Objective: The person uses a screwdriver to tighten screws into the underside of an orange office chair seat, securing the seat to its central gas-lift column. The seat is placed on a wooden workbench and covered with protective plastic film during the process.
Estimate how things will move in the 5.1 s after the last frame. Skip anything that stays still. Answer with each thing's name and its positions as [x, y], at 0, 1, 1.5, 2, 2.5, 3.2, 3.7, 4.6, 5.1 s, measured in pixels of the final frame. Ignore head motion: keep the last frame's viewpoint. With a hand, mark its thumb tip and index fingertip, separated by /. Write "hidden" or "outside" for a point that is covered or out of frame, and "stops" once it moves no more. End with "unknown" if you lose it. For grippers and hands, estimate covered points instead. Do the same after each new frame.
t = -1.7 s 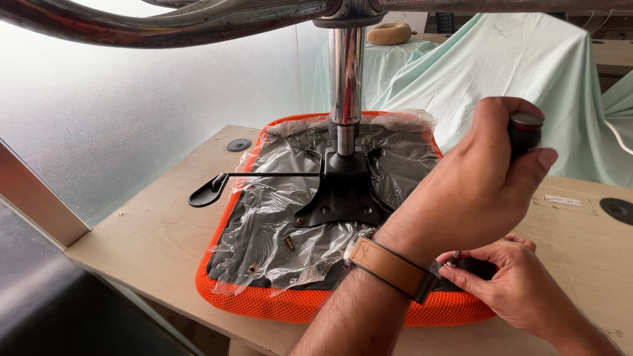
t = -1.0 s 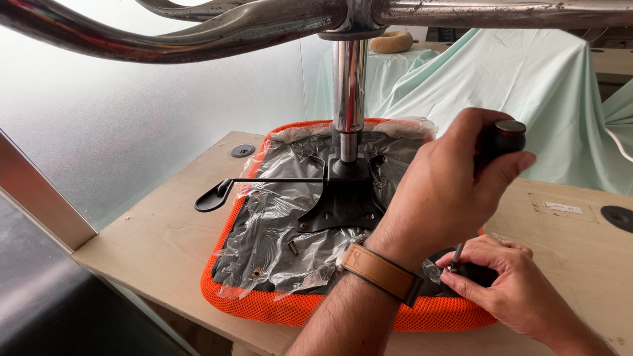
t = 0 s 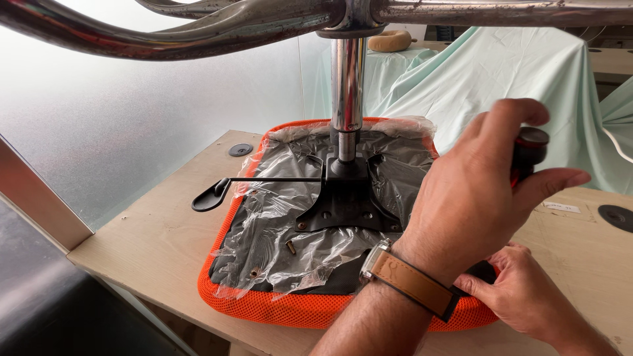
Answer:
red and black screwdriver: [523, 158] [506, 143] [489, 159] [498, 155] [502, 151] [506, 156] [515, 139] [511, 155] [498, 154]
left hand: [580, 178]/[528, 127] [553, 153]/[520, 107] [541, 175]/[484, 130] [546, 167]/[526, 112] [541, 167]/[514, 123] [579, 170]/[503, 133] [539, 147]/[517, 117] [562, 166]/[499, 130] [537, 172]/[513, 106]

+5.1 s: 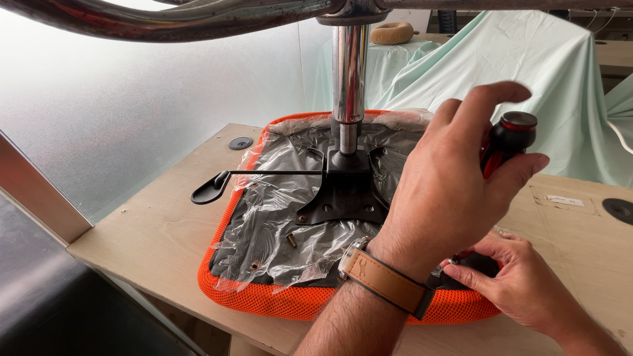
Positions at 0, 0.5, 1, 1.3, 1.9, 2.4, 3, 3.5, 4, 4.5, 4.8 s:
red and black screwdriver: [502, 147] [512, 143] [523, 132] [506, 132] [512, 142] [509, 139] [505, 155] [500, 136] [513, 133] [525, 145] [523, 145]
left hand: [542, 166]/[518, 98] [554, 159]/[530, 117] [543, 141]/[548, 110] [548, 139]/[525, 106] [553, 149]/[536, 101] [519, 163]/[524, 103] [544, 170]/[519, 112] [512, 154]/[515, 101] [523, 157]/[531, 94] [537, 170]/[538, 109] [546, 165]/[538, 107]
right hand: [446, 267]/[443, 258] [441, 268]/[457, 257] [440, 273]/[461, 264] [438, 268]/[461, 267] [445, 270]/[443, 260] [444, 269]/[455, 264] [451, 270]/[445, 260] [446, 277]/[456, 263] [446, 268]/[451, 261] [450, 268]/[447, 262] [447, 267]/[456, 260]

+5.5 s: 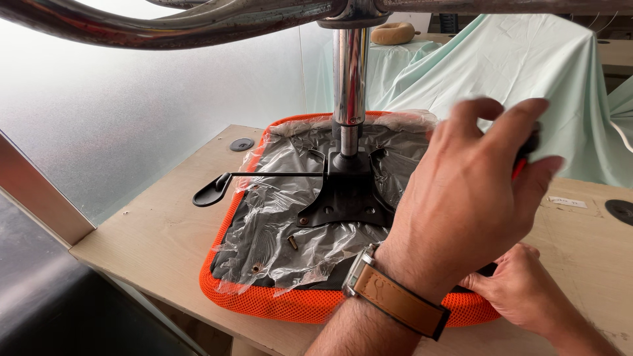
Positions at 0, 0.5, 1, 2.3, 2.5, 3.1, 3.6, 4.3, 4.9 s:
red and black screwdriver: [523, 154] [513, 146] [518, 154] [524, 156] [532, 151] [526, 138] [526, 146] [517, 147] [521, 143]
left hand: [554, 158]/[536, 103] [524, 155]/[529, 95] [543, 160]/[533, 100] [538, 166]/[536, 106] [549, 166]/[545, 105] [530, 163]/[524, 94] [535, 171]/[528, 111] [519, 168]/[523, 125] [539, 161]/[534, 95]
right hand: [448, 270]/[455, 265] [455, 271]/[451, 268] [457, 271]/[458, 244] [452, 270]/[451, 252] [455, 275]/[467, 269] [445, 263]/[451, 242] [457, 263]/[456, 240] [460, 272]/[454, 260] [458, 270]/[452, 240]

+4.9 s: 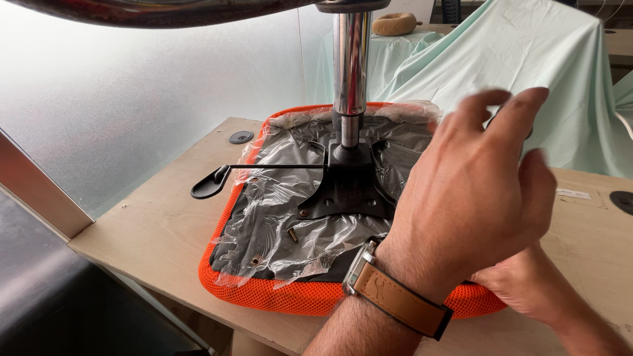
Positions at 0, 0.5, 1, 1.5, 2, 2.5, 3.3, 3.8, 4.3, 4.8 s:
red and black screwdriver: [527, 133] [512, 124] [498, 116] [514, 132] [513, 127] [526, 135] [506, 126] [494, 121] [520, 143] [499, 131]
left hand: [545, 153]/[541, 83] [553, 160]/[548, 104] [545, 156]/[541, 105] [529, 141]/[523, 96] [523, 138]/[521, 102] [527, 148]/[531, 102] [525, 155]/[533, 101] [534, 154]/[528, 103] [533, 160]/[520, 112] [540, 151]/[493, 109]
right hand: [459, 264]/[453, 234] [457, 263]/[455, 226] [452, 271]/[461, 234] [461, 269]/[455, 257] [459, 267]/[451, 256] [451, 263]/[454, 241] [454, 266]/[449, 240] [460, 272]/[460, 233] [462, 274]/[452, 261] [458, 268]/[452, 259]

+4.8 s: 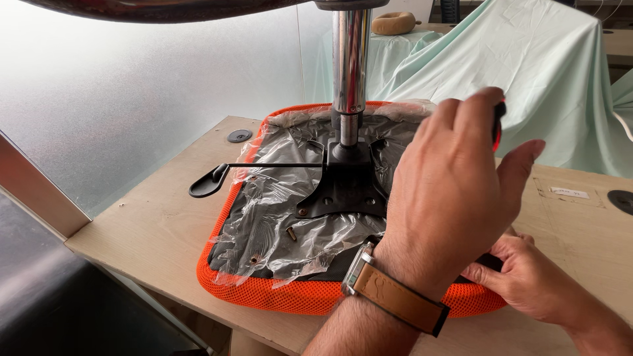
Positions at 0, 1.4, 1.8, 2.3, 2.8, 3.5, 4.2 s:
red and black screwdriver: [497, 129] [429, 186] [432, 186] [450, 196] [459, 176] [478, 135] [493, 151]
left hand: [539, 149]/[492, 106] [410, 209]/[407, 205] [418, 214]/[413, 211] [438, 213]/[429, 206] [449, 197]/[431, 179] [488, 159]/[466, 116] [500, 182]/[483, 134]
right hand: [456, 266]/[451, 257] [453, 274]/[448, 264] [456, 274]/[455, 263] [460, 269]/[445, 255] [453, 270]/[448, 240] [448, 268]/[459, 256] [455, 270]/[452, 253]

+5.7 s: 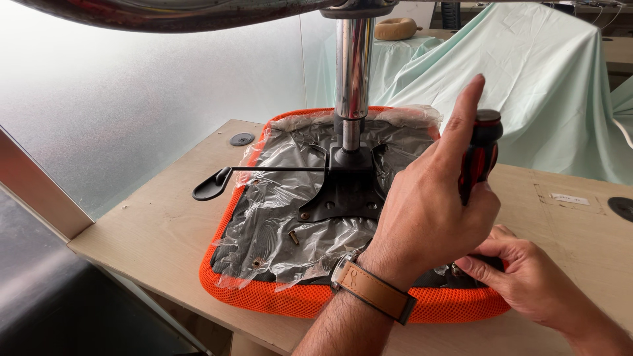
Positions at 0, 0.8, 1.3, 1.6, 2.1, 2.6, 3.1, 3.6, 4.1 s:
red and black screwdriver: [479, 161] [481, 164] [485, 149] [488, 156] [506, 149] [503, 143] [500, 149] [497, 155] [507, 153]
left hand: [476, 194]/[464, 81] [479, 194]/[487, 100] [508, 160]/[503, 100] [530, 159]/[503, 103] [522, 164]/[513, 118] [508, 150]/[511, 105] [508, 144]/[512, 102] [514, 159]/[507, 112] [521, 161]/[513, 115]
right hand: [462, 262]/[450, 255] [456, 265]/[447, 258] [455, 271]/[448, 263] [453, 271]/[448, 253] [450, 271]/[447, 258] [451, 268]/[448, 260] [451, 273]/[452, 259] stops

